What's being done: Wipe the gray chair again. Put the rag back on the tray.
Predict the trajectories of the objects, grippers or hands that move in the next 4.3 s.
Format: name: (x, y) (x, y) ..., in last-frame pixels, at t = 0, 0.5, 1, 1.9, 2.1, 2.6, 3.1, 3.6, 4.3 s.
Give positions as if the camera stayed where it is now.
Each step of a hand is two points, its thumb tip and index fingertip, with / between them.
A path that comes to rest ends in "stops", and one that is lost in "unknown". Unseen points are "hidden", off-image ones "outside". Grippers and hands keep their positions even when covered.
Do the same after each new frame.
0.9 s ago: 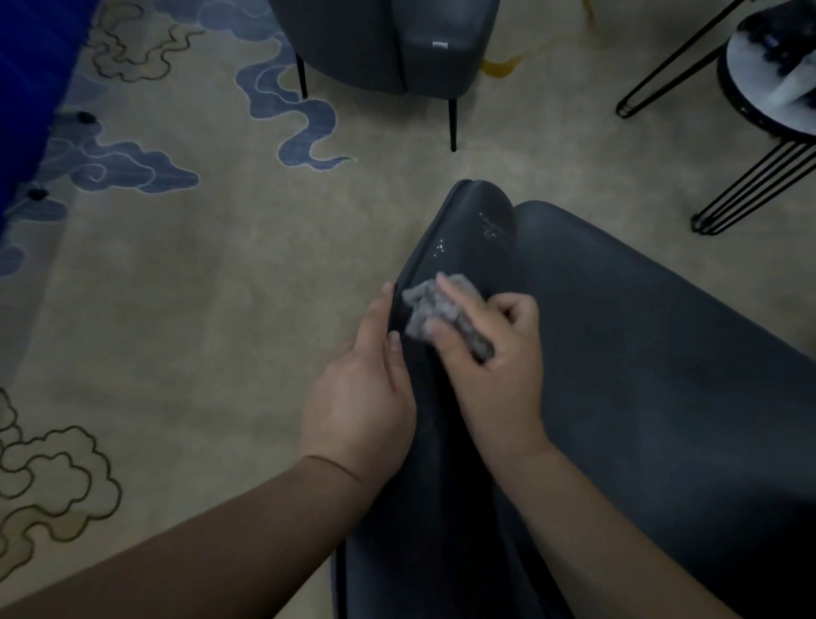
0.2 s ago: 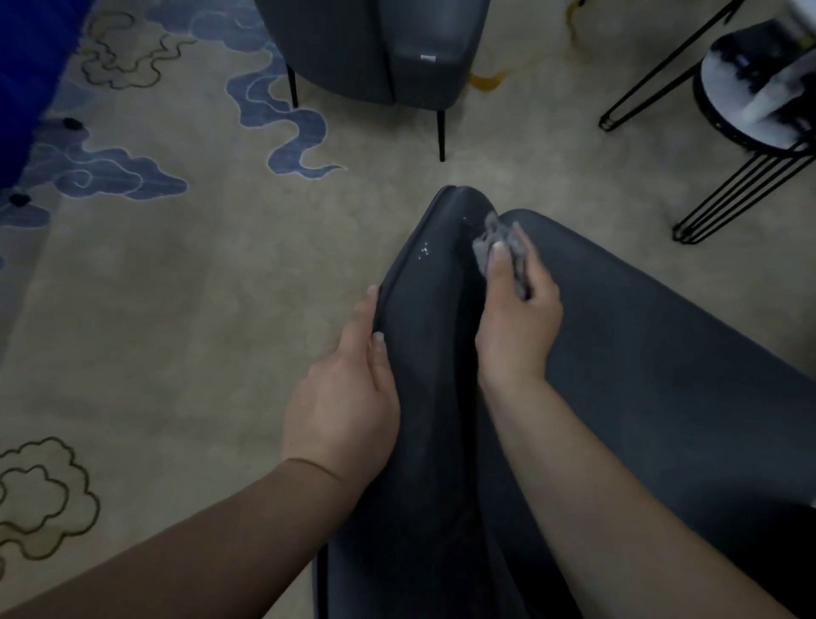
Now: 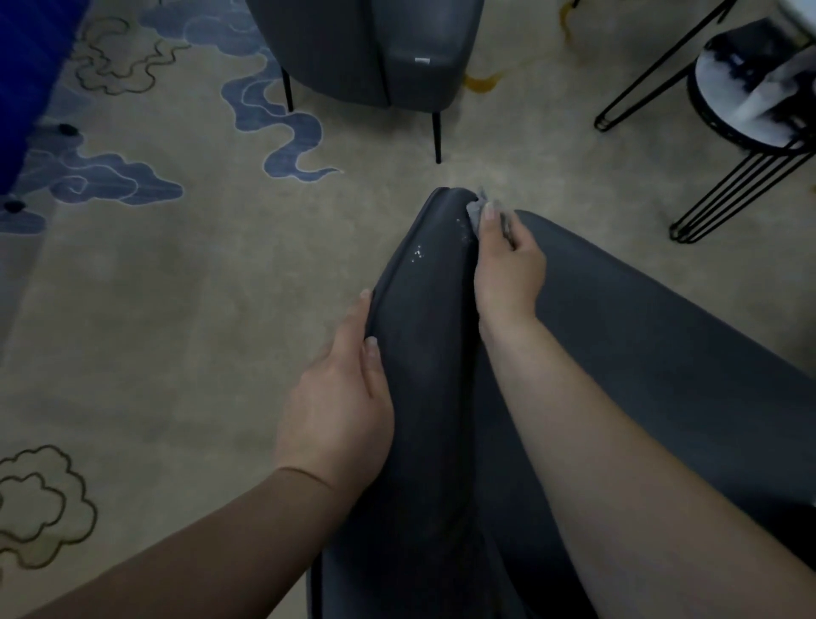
gray rag: (482, 214) (458, 224) (419, 276) (444, 212) (412, 358) (432, 281) (461, 498) (549, 574) (220, 335)
left hand: (373, 342)/(368, 285) (376, 340)/(368, 284) (372, 340)/(367, 284) (372, 339)/(368, 283) (356, 340)/(364, 298) (359, 337)/(360, 294) (361, 341)/(359, 298) (276, 555)/(289, 449) outside
right hand: (488, 205)/(489, 198) (456, 228)/(459, 196) (405, 282)/(405, 246) (438, 204)/(439, 181) (402, 368)/(401, 320) (425, 288)/(429, 242) (457, 498)/(458, 459) (555, 585)/(542, 518) (175, 342)/(262, 284)

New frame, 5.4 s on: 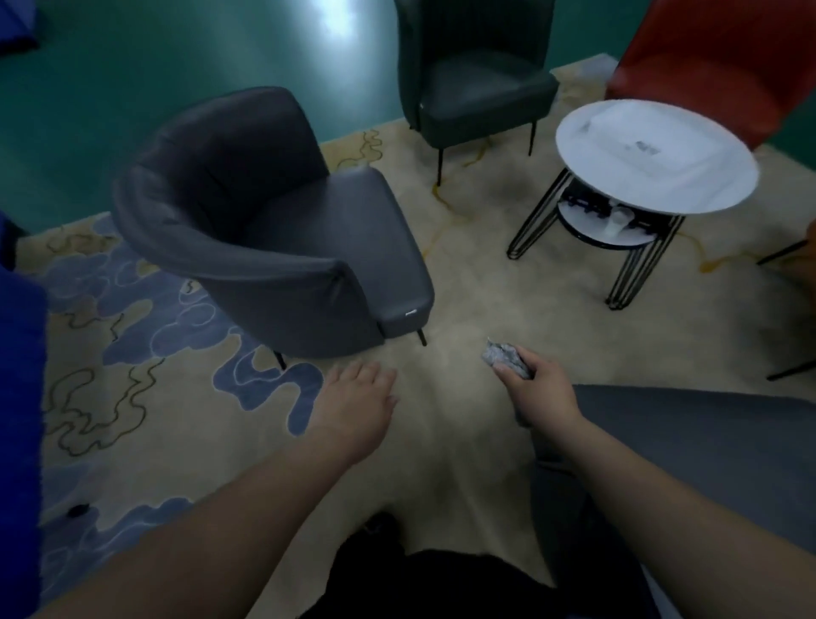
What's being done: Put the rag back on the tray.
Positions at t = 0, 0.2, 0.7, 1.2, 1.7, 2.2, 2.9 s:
gray rag: (505, 359) (525, 320) (591, 227) (625, 162) (677, 122) (692, 97) (674, 130)
left hand: (395, 388)/(395, 358) (415, 327)/(418, 304) (502, 220)/(505, 210) (546, 147)/(555, 138) (604, 112)/(610, 106) (621, 91)/(629, 86) (621, 145)/(638, 123)
right hand: (497, 365)/(501, 349) (517, 322)/(523, 315) (588, 220)/(588, 216) (625, 163)/(623, 158) (676, 120)/(677, 114) (694, 94)/(696, 89) (671, 128)/(683, 126)

